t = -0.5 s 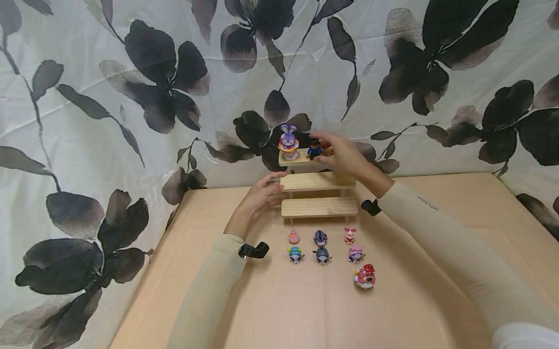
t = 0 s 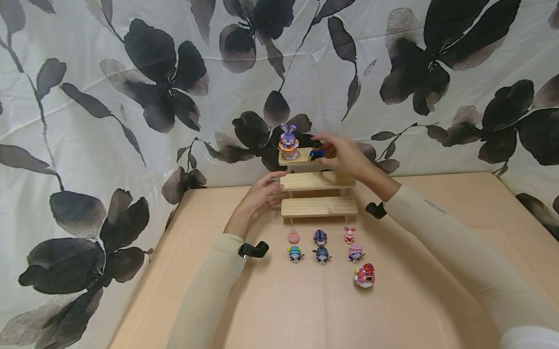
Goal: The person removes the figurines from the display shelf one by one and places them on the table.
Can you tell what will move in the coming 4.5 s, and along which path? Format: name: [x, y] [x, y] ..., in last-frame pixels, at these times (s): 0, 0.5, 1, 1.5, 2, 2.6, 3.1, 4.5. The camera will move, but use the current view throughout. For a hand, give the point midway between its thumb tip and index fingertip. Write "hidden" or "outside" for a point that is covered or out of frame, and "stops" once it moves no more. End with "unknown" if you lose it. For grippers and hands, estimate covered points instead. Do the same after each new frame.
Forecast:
blue and black toy man figurine: [318, 152] [322, 159] [326, 177] [327, 198] [328, 223] [327, 240] [325, 261] [327, 283]
right hand: [313, 149] [318, 157] [322, 175] [323, 197] [325, 223] [322, 240] [322, 263] [323, 282]

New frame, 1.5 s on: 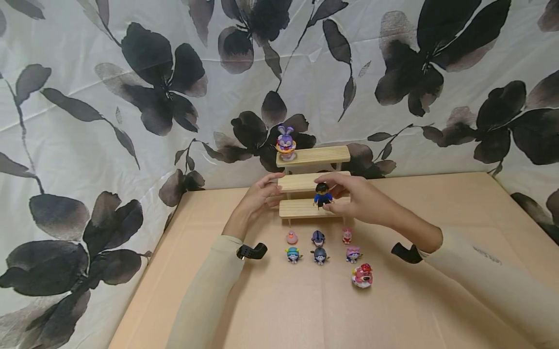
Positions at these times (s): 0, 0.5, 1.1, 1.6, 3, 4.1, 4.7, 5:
blue and black toy man figurine: [323, 196] [324, 220] [322, 237] [321, 259] [323, 280] stops
right hand: [320, 195] [321, 221] [318, 237] [318, 260] [319, 279] [319, 241] [313, 197] [309, 183]

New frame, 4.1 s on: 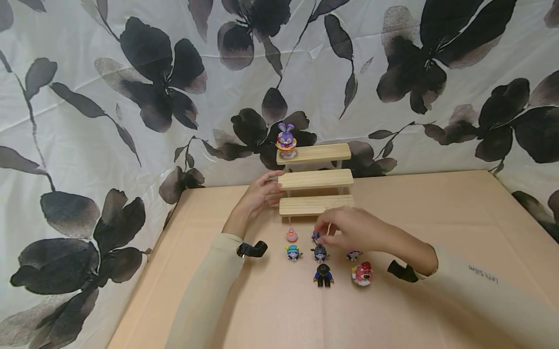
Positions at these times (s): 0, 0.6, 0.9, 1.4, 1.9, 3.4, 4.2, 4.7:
purple rabbit figurine: [286, 142] [286, 142] [286, 142] [286, 142] [286, 142] [287, 139] [290, 147] [292, 159]
right hand: [317, 239] [312, 194] [309, 180] [302, 161] [298, 147] [284, 141] [286, 151] [288, 163]

